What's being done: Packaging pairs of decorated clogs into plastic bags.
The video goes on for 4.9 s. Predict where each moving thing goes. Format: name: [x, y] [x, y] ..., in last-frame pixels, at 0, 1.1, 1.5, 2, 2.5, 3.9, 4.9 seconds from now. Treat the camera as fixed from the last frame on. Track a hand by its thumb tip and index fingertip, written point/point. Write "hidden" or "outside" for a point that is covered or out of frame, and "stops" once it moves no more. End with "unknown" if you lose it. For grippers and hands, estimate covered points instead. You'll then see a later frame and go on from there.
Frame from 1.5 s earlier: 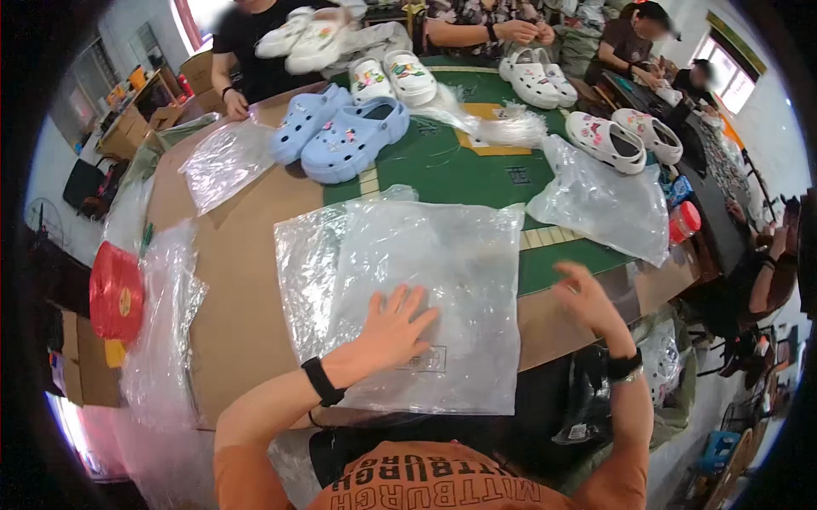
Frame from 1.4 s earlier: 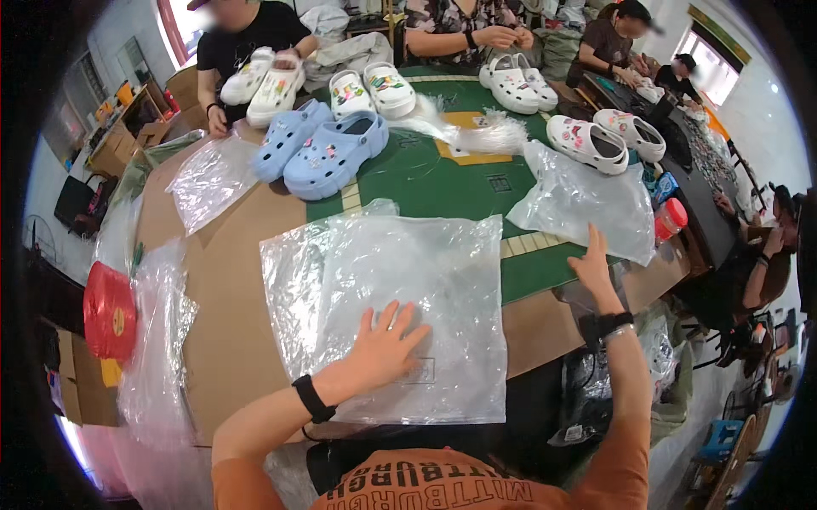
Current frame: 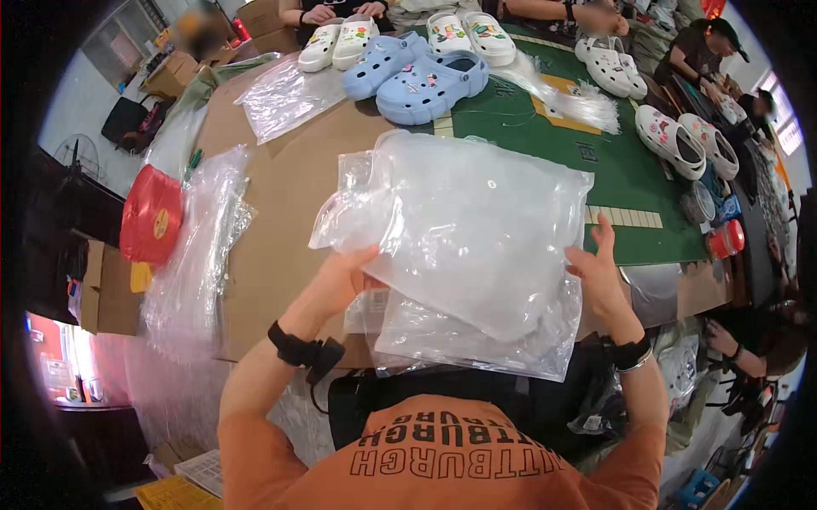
translucent plastic bag with printed label: [479, 334] [479, 334] [479, 334] [543, 265] [626, 234] [445, 251] [468, 247]
frosted white plastic bag: [466, 233] [391, 294] [384, 209] [411, 260] [433, 252] hidden hidden
left hand: [373, 245]/[383, 226] [338, 238]/[361, 186] [205, 117]/[203, 63] [333, 180]/[320, 165] [360, 205]/[356, 179] [368, 289]/[352, 247] [454, 232]/[452, 191]
right hand: [572, 247]/[598, 216] [485, 382]/[441, 369] [607, 239]/[592, 234] [577, 255]/[591, 229] [707, 248]/[716, 203] [473, 326]/[464, 274] [540, 202]/[531, 178]

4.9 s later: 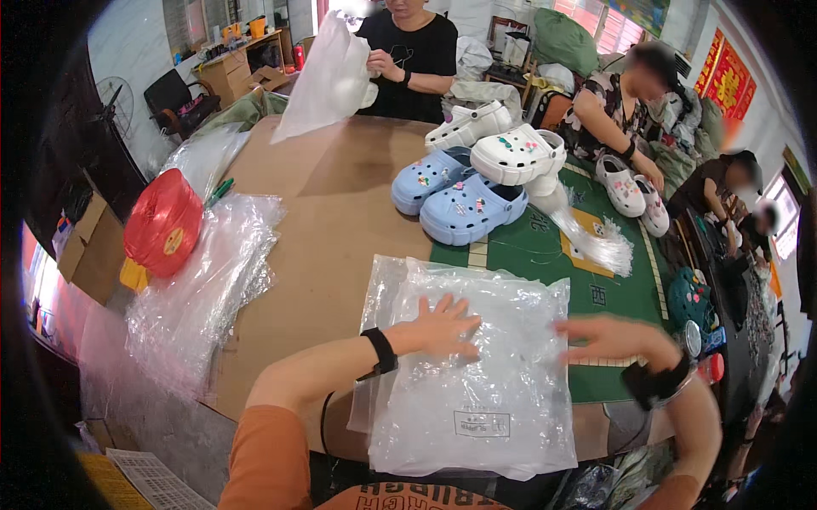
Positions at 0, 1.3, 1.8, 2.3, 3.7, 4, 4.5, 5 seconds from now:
pair of light blue clogs: [458, 198] [407, 197] [323, 208] [312, 315] [332, 312] [330, 317] [328, 313] [276, 317]
translucent plastic bag with printed label: [475, 370] [475, 370] [475, 370] [475, 370] [488, 336] [486, 334] [487, 322] [437, 303]
left hand: [468, 356]/[473, 315] [314, 325]/[305, 289] [258, 305]/[273, 272] [246, 294]/[249, 285] [330, 316]/[310, 297] [329, 331]/[308, 305] [325, 322]/[309, 304] [235, 338]/[247, 318]
right hand: [558, 356]/[551, 326] [417, 179]/[426, 171] [281, 194]/[316, 185] [346, 325]/[339, 311] [509, 458]/[508, 445] [524, 458]/[515, 449] [531, 430]/[532, 413] [524, 383]/[516, 361]

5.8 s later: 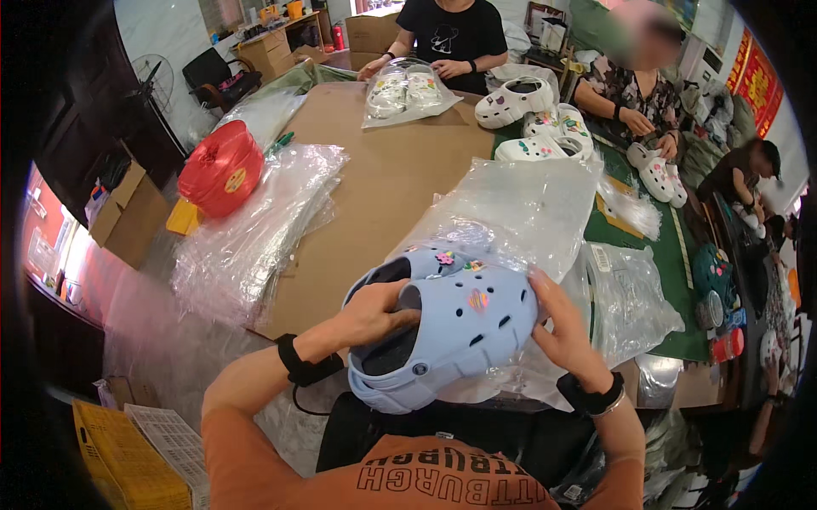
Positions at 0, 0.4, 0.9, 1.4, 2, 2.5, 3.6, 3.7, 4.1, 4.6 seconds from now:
pair of light blue clogs: [440, 319] [437, 300] [450, 302] [448, 298] [462, 299] [454, 291] [464, 193] [449, 187] [448, 187] [450, 139]
translucent plastic bag with printed label: [511, 223] [496, 239] [498, 244] [504, 249] [490, 227] [450, 248] [458, 195] [450, 190] [443, 207] [457, 117]
left hand: [420, 319]/[426, 296] [431, 303]/[414, 291] [403, 252]/[409, 238] [402, 261]/[408, 252] [398, 266]/[406, 257] [382, 307]/[381, 298] [356, 117]/[364, 124] [358, 108]/[364, 115] [364, 142]/[351, 146] [321, 79]/[316, 79]
right hand: [537, 319]/[530, 276] [504, 341]/[501, 298] [511, 348]/[509, 321] [439, 358]/[441, 316] [469, 327]/[471, 319] [488, 354]/[493, 318] [620, 91]/[614, 99] [610, 93]/[602, 102] [537, 133]/[530, 128] [610, 72]/[599, 62]

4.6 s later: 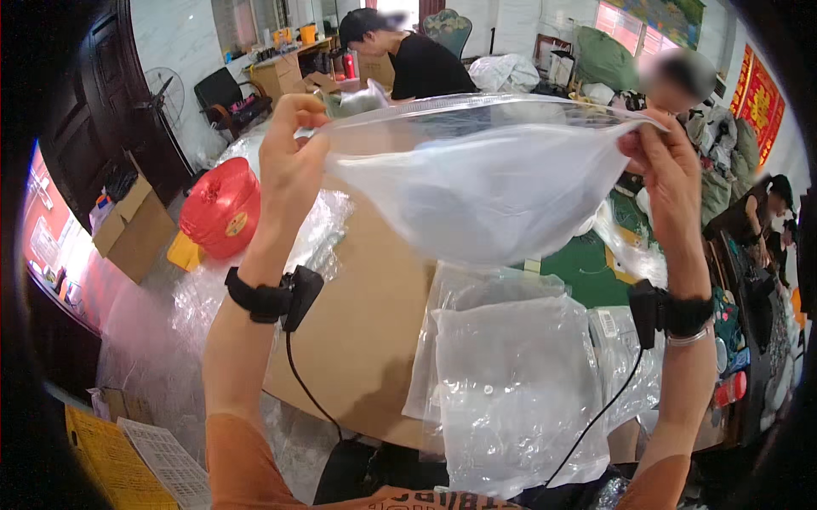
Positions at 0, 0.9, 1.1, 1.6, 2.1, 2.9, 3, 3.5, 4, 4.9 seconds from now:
pair of light blue clogs: [466, 210] [485, 301] [485, 301] [460, 225] [387, 255] [484, 352] stops
translucent plastic bag with printed label: [475, 185] [477, 321] [477, 321] [461, 217] [395, 233] [478, 363] [476, 367] [476, 371] [487, 362] [473, 346]
frosted white plastic bag: [517, 389] [517, 389] [531, 404] [518, 389] [513, 368] [566, 396] stops
left hand: [325, 136]/[320, 136] [484, 390]/[514, 381] [490, 380]/[504, 372] [406, 178]/[404, 176] [347, 121]/[346, 122] [464, 449]/[469, 444] [456, 453]/[465, 445] [485, 477]/[502, 469] [411, 408]/[416, 404] [402, 379]/[406, 340]
right hand: [644, 139]/[631, 126] [543, 450]/[548, 417] [538, 440]/[544, 408] [537, 426]/[545, 394] [516, 363]/[520, 331] [524, 446]/[515, 437] [511, 456]/[502, 459] [515, 465]/[520, 455] [508, 470]/[506, 457] [456, 440]/[452, 438]

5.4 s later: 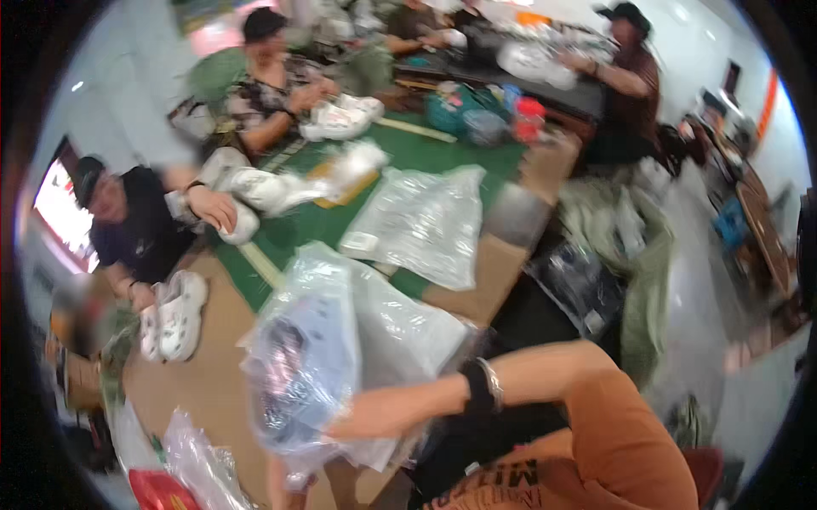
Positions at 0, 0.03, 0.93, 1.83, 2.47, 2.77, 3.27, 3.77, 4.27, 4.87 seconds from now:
pair of light blue clogs: [304, 372] [294, 372] [613, 186] [599, 228] stops
pair of white clogs with pink charms: [341, 117] [341, 117] [341, 117] [341, 117] [341, 117] [341, 117] [295, 204] [290, 206] [240, 252] [303, 377]
translucent plastic bag with printed label: [304, 372] [294, 372] [605, 183] [599, 228] stops
left hand: [300, 467]/[300, 460] [299, 476]/[294, 467] [379, 425]/[364, 406] [397, 425]/[377, 406] [392, 420]/[376, 403] [338, 395]/[309, 367] [351, 411]/[317, 380] [352, 409]/[318, 378] [284, 393]/[254, 374] [315, 449]/[281, 434]
right hand: [336, 435]/[348, 432] [318, 434]/[336, 432] [598, 193]/[596, 195] [595, 175]/[598, 170] [434, 328]/[405, 316] [316, 203]/[305, 190] [244, 201]/[246, 173] [247, 183]/[250, 179] [206, 237]/[186, 246] [317, 396]/[273, 400]

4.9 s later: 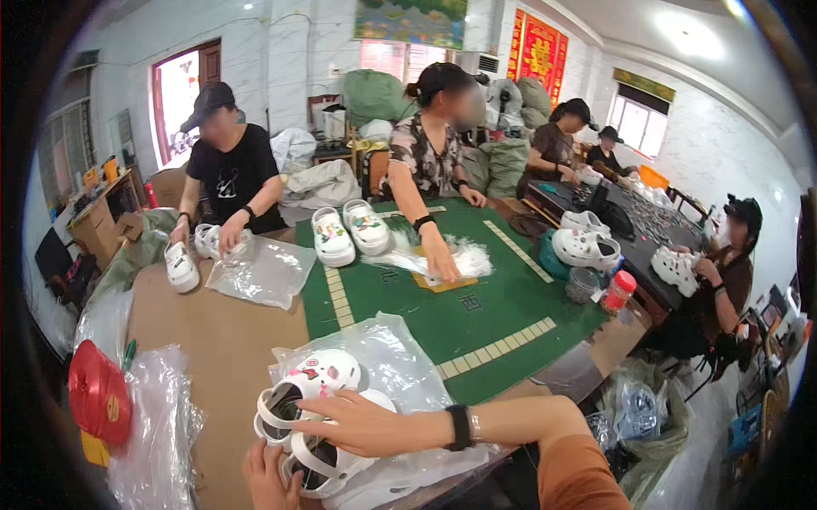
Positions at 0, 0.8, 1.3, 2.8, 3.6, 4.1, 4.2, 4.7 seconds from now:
pair of white clogs with pink charms: [325, 418] [327, 422] [337, 419] [328, 415] [260, 439] [260, 444] stops
frosted white plastic bag: [396, 389] [396, 389] [396, 389] [396, 389] [396, 389] [355, 426] [355, 425] [363, 438]
left hand: [297, 477]/[277, 449] [287, 462]/[279, 438] [286, 447]/[291, 415] [315, 418]/[304, 405] [247, 449]/[240, 438] [240, 444]/[232, 443] [235, 445]/[228, 441] [260, 446]/[240, 439]
right hand: [337, 444]/[299, 427] [451, 468]/[438, 445] [452, 467]/[441, 446] [448, 464]/[443, 447] [453, 456]/[446, 437] [454, 453]/[448, 437] [455, 450]/[451, 436] [463, 460]/[463, 459]

